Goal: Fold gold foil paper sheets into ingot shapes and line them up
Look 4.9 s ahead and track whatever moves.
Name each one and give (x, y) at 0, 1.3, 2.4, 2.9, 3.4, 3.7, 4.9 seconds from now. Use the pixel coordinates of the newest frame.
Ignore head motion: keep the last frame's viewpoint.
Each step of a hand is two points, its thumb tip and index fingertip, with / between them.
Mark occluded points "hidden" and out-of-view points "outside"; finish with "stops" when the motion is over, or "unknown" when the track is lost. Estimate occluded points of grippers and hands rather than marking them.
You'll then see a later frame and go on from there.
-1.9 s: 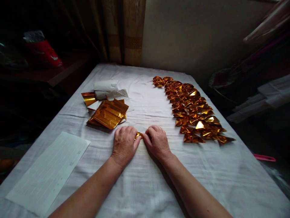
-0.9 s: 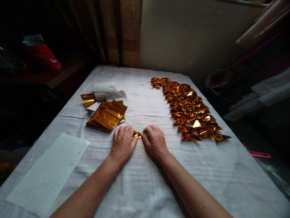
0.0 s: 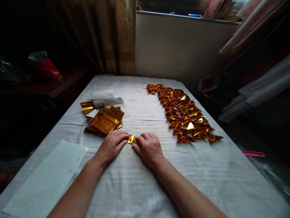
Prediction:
folded gold foil paper piece: (132, 139) (136, 140) (135, 135) (136, 135) (138, 134) (136, 138) (138, 142)
left hand: (127, 140)/(129, 138) (132, 140)/(131, 142) (130, 137)/(130, 134) (130, 137)/(131, 135) (133, 139)/(131, 137) (130, 138)/(131, 133) (133, 144)/(134, 142)
right hand: (133, 144)/(137, 142) (141, 138)/(140, 140) (141, 134)/(142, 135) (141, 135)/(139, 134) (146, 136)/(143, 134) (145, 137)/(143, 137) (143, 142)/(141, 140)

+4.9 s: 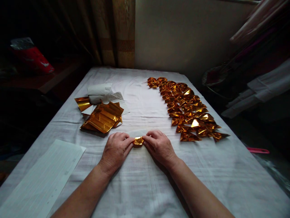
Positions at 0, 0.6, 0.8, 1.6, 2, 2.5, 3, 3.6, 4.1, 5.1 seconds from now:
folded gold foil paper piece: (139, 141) (138, 142) (138, 140) (137, 133) (136, 133) (134, 134) (137, 134) (138, 134) (138, 136) (141, 136)
left hand: (133, 143)/(134, 141) (132, 143)/(134, 141) (132, 141)/(134, 141) (131, 136)/(130, 134) (131, 136)/(129, 134) (132, 136)/(131, 135) (129, 136)/(131, 134) (137, 147)/(136, 132) (134, 145)/(134, 135) (137, 138)/(141, 130)
right hand: (144, 141)/(142, 139) (143, 142)/(139, 141) (143, 140)/(140, 140) (143, 133)/(144, 135) (143, 133)/(144, 134) (136, 142)/(135, 131) (142, 148)/(141, 133) (141, 148)/(141, 134) (145, 148)/(144, 135) (149, 151)/(147, 139)

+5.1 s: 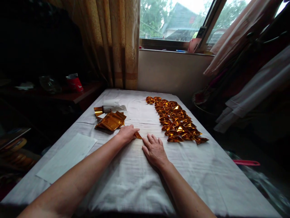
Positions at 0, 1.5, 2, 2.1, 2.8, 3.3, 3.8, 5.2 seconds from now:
left hand: (135, 136)/(139, 131) (134, 141)/(138, 133) (136, 142)/(138, 134) (136, 142)/(138, 133) (136, 143)/(139, 132) (135, 144)/(139, 133) (135, 144)/(139, 133) (135, 143)/(141, 137)
right hand: (143, 146)/(143, 138) (139, 143)/(139, 144) (139, 141)/(140, 142) (139, 141)/(140, 143) (139, 141)/(140, 142) (139, 142)/(140, 142) (143, 140)/(140, 141) (145, 135)/(144, 133)

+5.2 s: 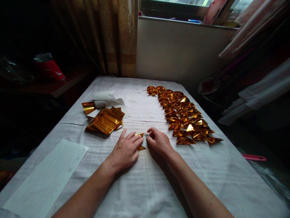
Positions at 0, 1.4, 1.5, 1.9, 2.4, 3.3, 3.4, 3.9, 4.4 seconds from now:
left hand: (138, 148)/(145, 140) (143, 155)/(148, 149) (143, 155)/(149, 149) (143, 155)/(148, 150) (143, 156)/(149, 150) (143, 156)/(148, 150) (143, 156)/(148, 150) (138, 153)/(145, 146) (133, 149)/(135, 146)
right hand: (149, 137)/(147, 133) (148, 145)/(147, 145) (148, 147)/(146, 147) (147, 145)/(148, 146) (147, 145)/(148, 144) (147, 143)/(148, 142) (148, 142)/(148, 142) (147, 147)/(144, 145) (146, 151)/(143, 144)

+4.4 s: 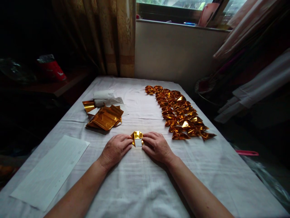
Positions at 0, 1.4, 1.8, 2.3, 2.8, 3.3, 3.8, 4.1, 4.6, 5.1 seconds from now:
left hand: (131, 144)/(133, 142) (130, 141)/(131, 144) (131, 139)/(131, 141) (131, 136)/(130, 138) (130, 136)/(130, 136) (130, 137)/(129, 136) (125, 137)/(127, 136) (137, 145)/(139, 134) (136, 146)/(138, 135) (129, 149)/(132, 137)
right hand: (143, 146)/(141, 140) (145, 146)/(140, 140) (143, 140)/(141, 138) (143, 134)/(142, 135) (144, 133)/(144, 134) (134, 146)/(134, 133) (136, 146)/(137, 133) (136, 146)/(137, 132) (138, 144)/(140, 130) (137, 145)/(138, 132)

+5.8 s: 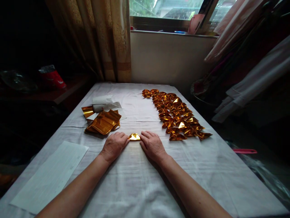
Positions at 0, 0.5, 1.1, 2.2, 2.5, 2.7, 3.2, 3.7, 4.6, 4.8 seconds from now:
folded gold foil paper piece: (135, 137) (135, 126) (134, 121) (133, 121) (133, 122) (133, 122) (133, 123) (133, 123) (134, 121) (135, 121)
left hand: (129, 139)/(127, 141) (129, 124)/(128, 127) (129, 122)/(128, 126) (128, 121)/(128, 124) (128, 122)/(129, 125) (128, 122)/(129, 125) (128, 123)/(130, 125) (128, 122)/(129, 124) (129, 119)/(129, 122) (127, 118)/(127, 121)
right hand: (141, 141)/(138, 136) (140, 124)/(139, 129) (139, 120)/(137, 121) (139, 120)/(136, 122) (138, 120)/(136, 122) (138, 120)/(136, 122) (138, 121)/(135, 123) (137, 120)/(135, 124) (140, 120)/(140, 122) (141, 120)/(140, 122)

